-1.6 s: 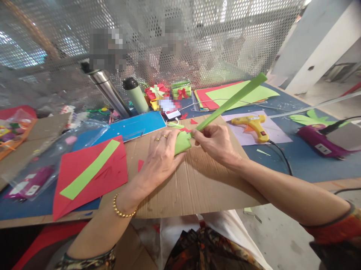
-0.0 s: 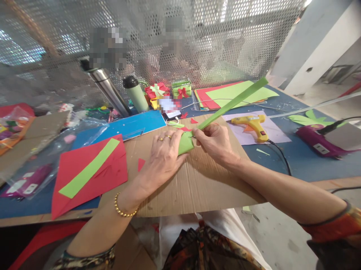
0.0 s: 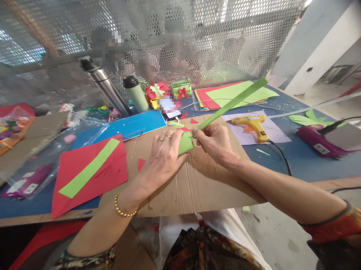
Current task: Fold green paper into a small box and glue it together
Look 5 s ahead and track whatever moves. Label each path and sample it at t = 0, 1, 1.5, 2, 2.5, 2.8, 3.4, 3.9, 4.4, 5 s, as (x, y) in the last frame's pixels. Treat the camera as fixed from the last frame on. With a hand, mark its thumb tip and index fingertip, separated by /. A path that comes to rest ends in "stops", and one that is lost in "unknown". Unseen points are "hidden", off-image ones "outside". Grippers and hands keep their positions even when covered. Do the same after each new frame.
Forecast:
small green paper box: (186, 143) (185, 142) (184, 142) (183, 142) (182, 142) (180, 138) stops
long green paper strip: (230, 104) (222, 109) (217, 114) (211, 116) (217, 114) (223, 110) (221, 110) (227, 111) (232, 120) (228, 116)
left hand: (185, 151)/(187, 132) (186, 151)/(187, 133) (185, 149)/(186, 131) (188, 145)/(185, 129) (190, 146)/(185, 130) (189, 143)/(179, 129) (174, 137)/(176, 135) (179, 139)/(182, 142) (178, 138)/(179, 145) (176, 140)/(177, 147)
right hand: (193, 130)/(198, 143) (187, 129)/(196, 137) (183, 132)/(195, 141) (185, 136)/(195, 141) (184, 137)/(191, 140) (184, 135)/(190, 135) (180, 140)/(186, 139) (180, 142)/(186, 142) (178, 143)/(185, 144) (177, 144)/(182, 143)

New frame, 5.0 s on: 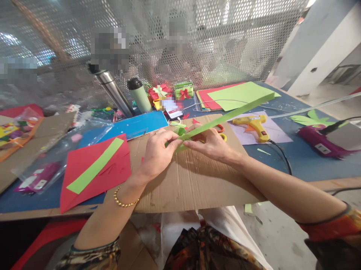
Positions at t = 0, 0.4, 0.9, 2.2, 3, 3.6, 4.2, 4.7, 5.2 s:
small green paper box: (180, 137) (185, 138) (184, 141) (187, 141) (183, 150) (177, 153) (176, 155) (176, 156) (175, 152)
long green paper strip: (228, 116) (233, 106) (234, 115) (229, 106) (243, 103) (211, 186) (192, 185) (191, 185) (174, 173)
right hand: (179, 143)/(184, 142) (184, 132)/(188, 133) (183, 133)/(189, 137) (185, 131)/(190, 134) (187, 132)/(189, 134) (187, 140)/(183, 141) (189, 139)/(184, 144) (189, 141)/(186, 148) (188, 145)/(191, 153)

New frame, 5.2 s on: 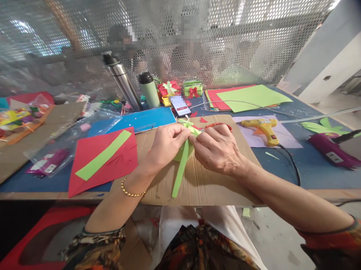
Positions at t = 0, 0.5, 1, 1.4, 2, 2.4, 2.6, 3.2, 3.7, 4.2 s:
small green paper box: (184, 148) (196, 144) (189, 133) (194, 128) (196, 128) (196, 128) (197, 128) (195, 129) (188, 140) (204, 144)
long green paper strip: (181, 168) (180, 168) (184, 158) (189, 169) (190, 165) (190, 166) (190, 167) (189, 167) (183, 167) (176, 174)
left hand: (190, 129)/(187, 144) (194, 134)/(189, 149) (183, 123)/(186, 134) (189, 128)/(191, 134) (190, 128)/(193, 134) (192, 128)/(193, 139) (194, 131)/(195, 137) (193, 130)/(192, 138) (189, 126)/(186, 133) (204, 145)/(199, 153)
right hand: (198, 141)/(199, 150) (198, 133)/(198, 134) (197, 137)/(206, 150) (191, 143)/(199, 157) (187, 138)/(200, 158) (186, 139)/(199, 158) (186, 139)/(200, 158) (185, 140)/(200, 160) (202, 134)/(205, 148) (196, 149)/(197, 140)

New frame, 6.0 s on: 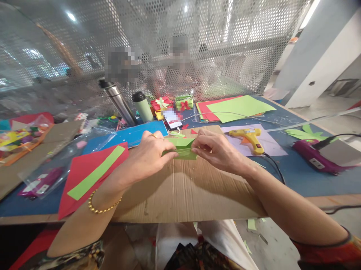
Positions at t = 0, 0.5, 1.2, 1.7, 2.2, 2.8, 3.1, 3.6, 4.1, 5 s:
small green paper box: (184, 149) (180, 141) (188, 149) (190, 148) (189, 149) (189, 148) (191, 147) (197, 126) (199, 131) (182, 105)
long green paper strip: (180, 149) (159, 151) (181, 151) (184, 150) (186, 147) (187, 146) (152, 141) (179, 117) (183, 121) (189, 128)
left hand: (175, 152)/(171, 160) (152, 124)/(158, 126) (178, 154)/(179, 149) (186, 152)/(185, 149) (181, 150)/(182, 151) (181, 149)/(178, 154) (184, 147)/(184, 154) (188, 135)/(184, 144) (193, 136)/(190, 139) (183, 106)/(177, 112)
right hand: (192, 148)/(197, 154) (195, 141)/(200, 147) (197, 145)/(202, 148) (198, 144)/(203, 148) (197, 145)/(202, 150) (196, 144)/(195, 145) (190, 152)/(195, 151) (201, 132)/(205, 139) (196, 139)/(200, 143) (206, 122)/(208, 130)

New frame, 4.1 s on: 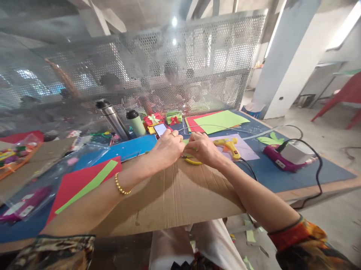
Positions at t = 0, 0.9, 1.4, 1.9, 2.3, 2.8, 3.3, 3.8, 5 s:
small green paper box: (186, 143) (170, 122) (187, 114) (186, 117) (179, 116) (199, 120) (195, 127) (172, 136) (175, 144)
long green paper strip: (171, 135) (177, 141) (198, 130) (202, 126) (191, 133) (200, 144) (201, 148) (186, 151) (188, 154)
left hand: (181, 147)/(178, 150) (171, 123)/(166, 128) (188, 112)/(182, 119) (184, 116)/(180, 119) (178, 117)/(175, 119) (198, 123)/(192, 121) (192, 134)/(200, 129) (170, 142)/(177, 134) (174, 141)/(177, 140)
right hand: (184, 150)/(188, 153) (189, 135)/(192, 142) (188, 133)/(191, 140) (193, 131)/(191, 136) (181, 151)/(192, 161) (193, 128)/(195, 128) (192, 135)/(194, 135) (184, 136)/(194, 149) (180, 149)/(190, 153)

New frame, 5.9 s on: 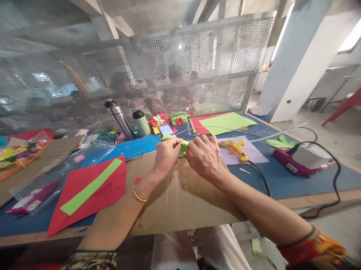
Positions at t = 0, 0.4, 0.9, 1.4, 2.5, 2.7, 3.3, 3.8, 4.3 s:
small green paper box: (183, 147) (184, 147) (184, 144) (180, 144) (190, 152) (184, 151) (173, 160) (161, 154) (170, 159)
long green paper strip: hidden hidden hidden hidden hidden hidden (183, 135) (167, 125) (186, 141)
scissors with red and yellow handles: (197, 157) (197, 157) (197, 157) (197, 157) (197, 157) (197, 157) (194, 160) (206, 148) (205, 160)
left hand: (179, 145)/(186, 143) (180, 143)/(185, 132) (181, 144)/(182, 150) (181, 149)/(186, 153) (185, 148)/(188, 153) (180, 140)/(182, 147) (182, 149)/(174, 147) (169, 142)/(159, 141) (178, 149)/(172, 149)
right hand: (191, 147)/(191, 152) (193, 146)/(193, 152) (188, 145)/(192, 151) (187, 150)/(199, 158) (191, 149)/(205, 157) (216, 124)/(222, 134) (196, 156)/(192, 151) (199, 157)/(196, 150) (191, 168)/(193, 158)

